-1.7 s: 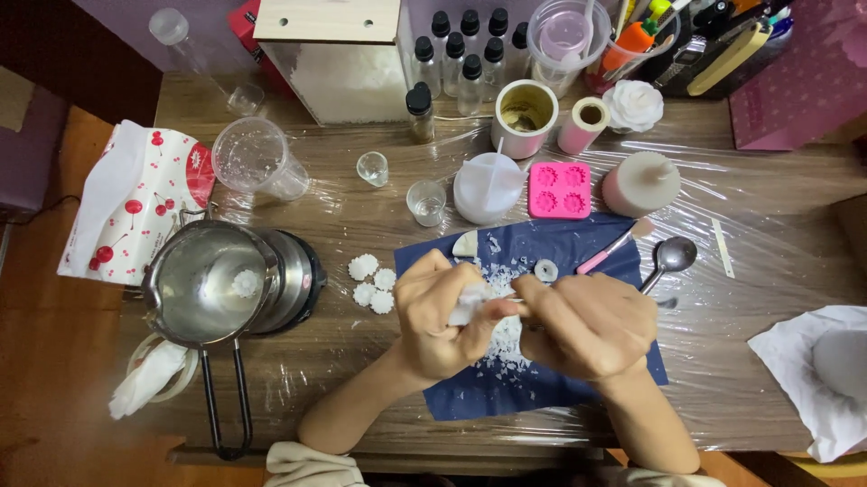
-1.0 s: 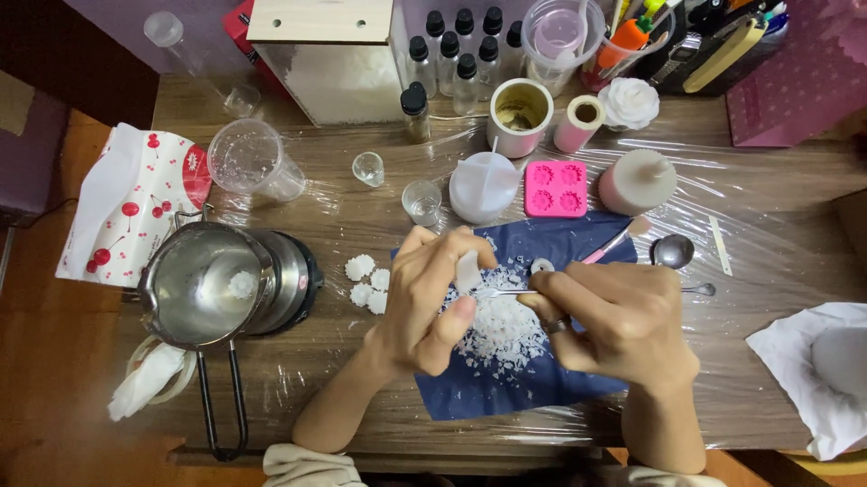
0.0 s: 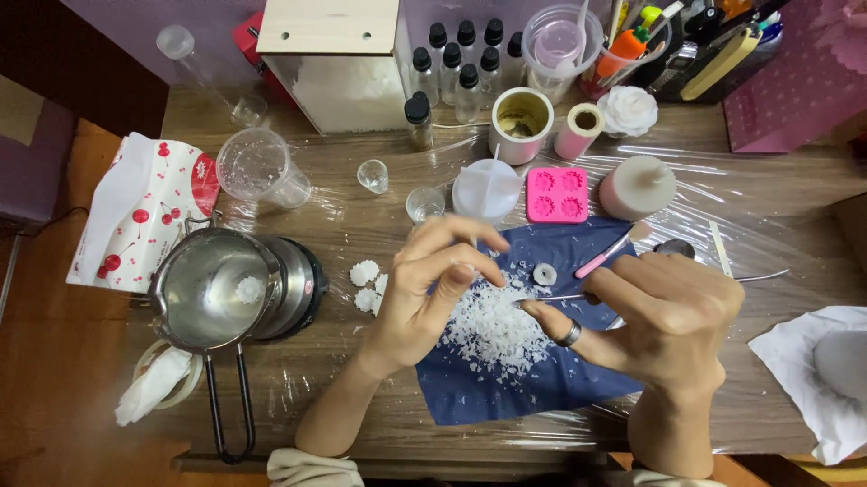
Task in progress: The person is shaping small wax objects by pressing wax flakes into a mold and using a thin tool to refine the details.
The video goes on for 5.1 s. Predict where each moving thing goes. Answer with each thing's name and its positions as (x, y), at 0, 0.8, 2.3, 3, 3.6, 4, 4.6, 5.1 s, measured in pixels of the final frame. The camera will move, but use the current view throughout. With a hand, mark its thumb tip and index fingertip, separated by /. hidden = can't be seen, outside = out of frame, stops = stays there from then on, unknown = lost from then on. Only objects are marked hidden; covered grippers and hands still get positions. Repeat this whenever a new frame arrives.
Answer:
small white wax candle with wick: (486, 283) (516, 293) (515, 316) (535, 308) (493, 305) (498, 318) (489, 320) (487, 317)
thin metal sculpting tool: (572, 296) (620, 323) (564, 341) (584, 321) (527, 323) (519, 334) stops
left hand: (468, 271)/(501, 286) (500, 287)/(518, 281) (536, 324)/(519, 308) (543, 343)/(537, 313) (506, 359)/(523, 292) (526, 359)/(513, 314) (531, 364)/(517, 307) (525, 365)/(514, 301)
right hand: (527, 300)/(594, 297) (551, 327)/(546, 267) (529, 315)/(527, 318) (568, 302)/(562, 306) (536, 323)/(542, 337) (528, 336)/(528, 334) (531, 337)/(539, 337) (530, 338)/(528, 342)

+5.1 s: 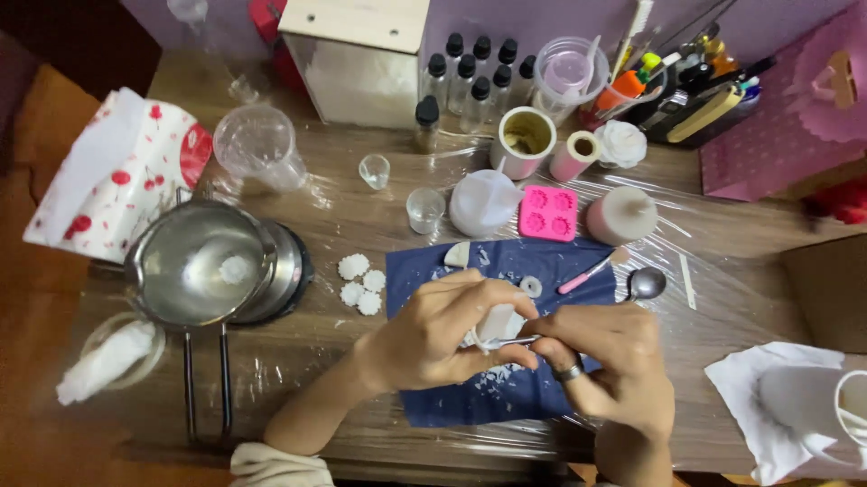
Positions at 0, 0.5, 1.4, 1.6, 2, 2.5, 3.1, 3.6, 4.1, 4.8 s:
small white wax candle with wick: (497, 322) (493, 313) (486, 324) (485, 327) (466, 315) (451, 311) (489, 304) (494, 325) (496, 337) (493, 340)
thin metal sculpting tool: (528, 340) (529, 332) (530, 326) (530, 323) (553, 306) (556, 313) (548, 341) (526, 343) (528, 348) (525, 353)
left hand: (532, 371)/(525, 308) (531, 361)/(524, 298) (539, 336)/(501, 325) (538, 336)/(492, 331) (522, 317)/(487, 328) (520, 316)/(514, 291) (537, 389)/(527, 299) (535, 369)/(521, 314) (541, 379)/(522, 332) (537, 382)/(519, 333)
right hand: (540, 344)/(531, 350) (538, 333)/(534, 345) (549, 321)/(529, 325) (549, 315)/(527, 319) (561, 312)/(543, 296) (576, 301)/(561, 286) (561, 347)/(549, 334) (546, 350)/(534, 349) (540, 352)/(538, 353) (538, 359)/(536, 355)

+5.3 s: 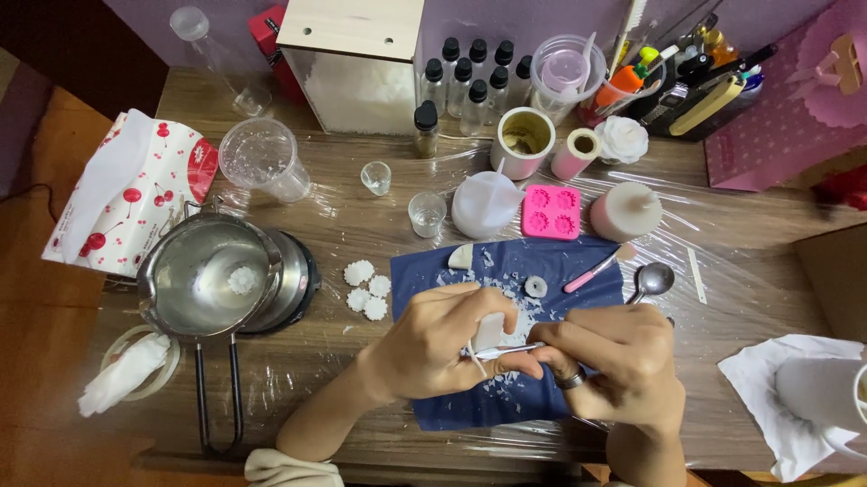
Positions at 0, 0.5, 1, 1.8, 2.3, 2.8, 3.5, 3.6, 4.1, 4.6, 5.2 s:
small white wax candle with wick: (489, 331) (486, 335) (487, 331) (486, 336) (481, 345) (482, 315) (477, 336) (476, 336) (476, 343) (477, 288) (466, 305)
thin metal sculpting tool: (527, 348) (525, 351) (527, 345) (527, 344) (526, 334) (523, 330) (517, 336) (517, 336) (521, 328) (557, 300) (560, 304)
left hand: (537, 380)/(508, 326) (535, 385)/(503, 328) (539, 379)/(499, 332) (546, 368)/(499, 341) (538, 345)/(490, 346) (537, 343)/(490, 318) (539, 347)/(483, 338) (538, 345)/(475, 342) (520, 337)/(471, 344) (531, 319)/(474, 294) (512, 304)/(505, 300)
right hand: (539, 352)/(537, 345) (539, 356)/(536, 351) (547, 343)/(537, 341) (548, 338)/(535, 330) (546, 320)/(530, 322) (534, 332)/(534, 340) (543, 323)/(530, 330) (534, 322)/(528, 328) (528, 320)/(530, 321) (559, 296)/(562, 297) (563, 303)/(572, 286)

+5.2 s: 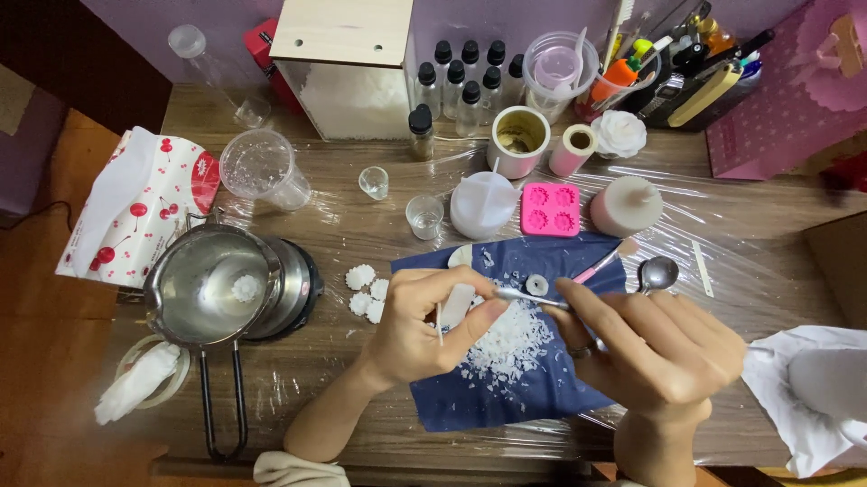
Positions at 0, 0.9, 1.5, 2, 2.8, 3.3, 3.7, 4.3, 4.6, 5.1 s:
small white wax candle with wick: (457, 306) (475, 329) (481, 333) (472, 335) (462, 332) (431, 318) (456, 294) (478, 325) stops
thin metal sculpting tool: (549, 302) (518, 340) (520, 339) (518, 335) (517, 318) (538, 306) (532, 323) (522, 332) stops
left hand: (502, 303)/(495, 300) (527, 368)/(489, 323) (537, 360)/(496, 335) (537, 353)/(478, 342) (522, 333)/(513, 330) (499, 304)/(496, 296) (506, 323)/(482, 301) (524, 351)/(492, 317) (529, 350)/(490, 326) (528, 348)/(473, 339)
right hand: (550, 301)/(561, 283) (536, 342)/(546, 353) (543, 333)/(549, 347) (547, 329)/(536, 336) (538, 317)/(528, 316) (540, 307)/(552, 305) (545, 333)/(547, 328) (543, 331)/(559, 348) (542, 331)/(554, 343) (537, 331)/(545, 341)

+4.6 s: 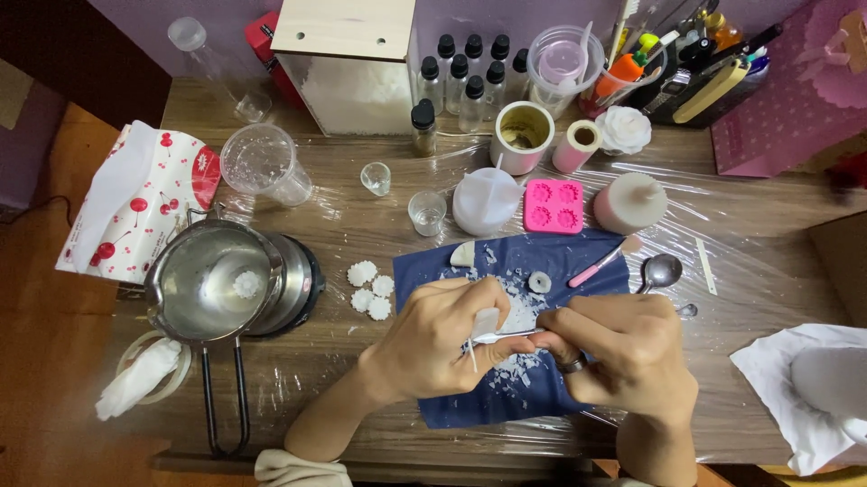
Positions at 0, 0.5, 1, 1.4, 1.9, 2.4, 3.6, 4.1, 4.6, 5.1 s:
small white wax candle with wick: (484, 325) (482, 326) (478, 326) (474, 326) (472, 322) (441, 307) (483, 329) (474, 324) (456, 322) (444, 315)
thin metal sculpting tool: (527, 331) (525, 333) (526, 330) (530, 323) (531, 310) (548, 304) (517, 335) (514, 327) (509, 310) (544, 299)
left hand: (533, 348)/(494, 323) (533, 346)/(477, 337) (540, 344)/(472, 335) (539, 339)/(468, 338) (528, 317)/(482, 327) (512, 309)/(496, 288) (533, 361)/(501, 323) (522, 342)/(491, 324) (501, 320)/(469, 314) (508, 334)/(502, 295)
right hand: (547, 329)/(558, 340) (542, 328)/(550, 338) (540, 324)/(551, 330) (562, 309)/(552, 327) (558, 302)/(556, 317) (554, 307)/(571, 306) (535, 336)/(543, 345) (538, 318)/(534, 330) (519, 321)/(508, 310) (550, 298)/(545, 283)

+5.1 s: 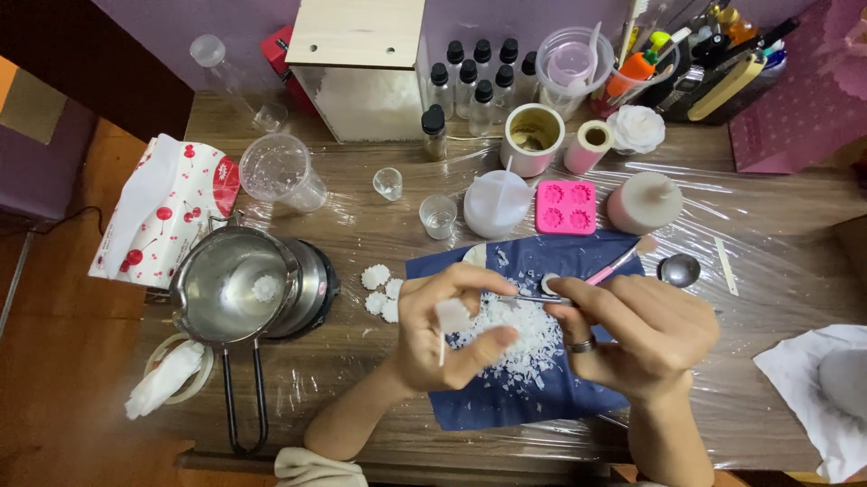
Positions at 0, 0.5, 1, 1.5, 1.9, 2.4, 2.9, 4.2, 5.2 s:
small white wax candle with wick: (452, 315) (460, 309) (481, 312) (485, 320) (482, 330) (478, 335) (477, 307) (474, 331) (462, 304)
thin metal sculpting tool: (553, 299) (572, 310) (530, 329) (537, 329) (535, 325) (532, 314) (536, 324) (537, 323) (558, 309)
left hand: (516, 334)/(510, 295) (525, 324)/(499, 312) (528, 348)/(497, 302) (537, 347)/(502, 308) (538, 337)/(492, 324) (532, 327)/(482, 326) (527, 333)/(486, 301) (526, 323)/(461, 337) (513, 299)/(465, 304)
right hand: (558, 298)/(554, 283) (580, 313)/(563, 293) (543, 329)/(551, 342) (548, 323)/(556, 334) (549, 329)/(549, 325) (540, 319)/(550, 314) (545, 322)/(563, 339) (547, 320)/(556, 325) (562, 308)/(582, 307)

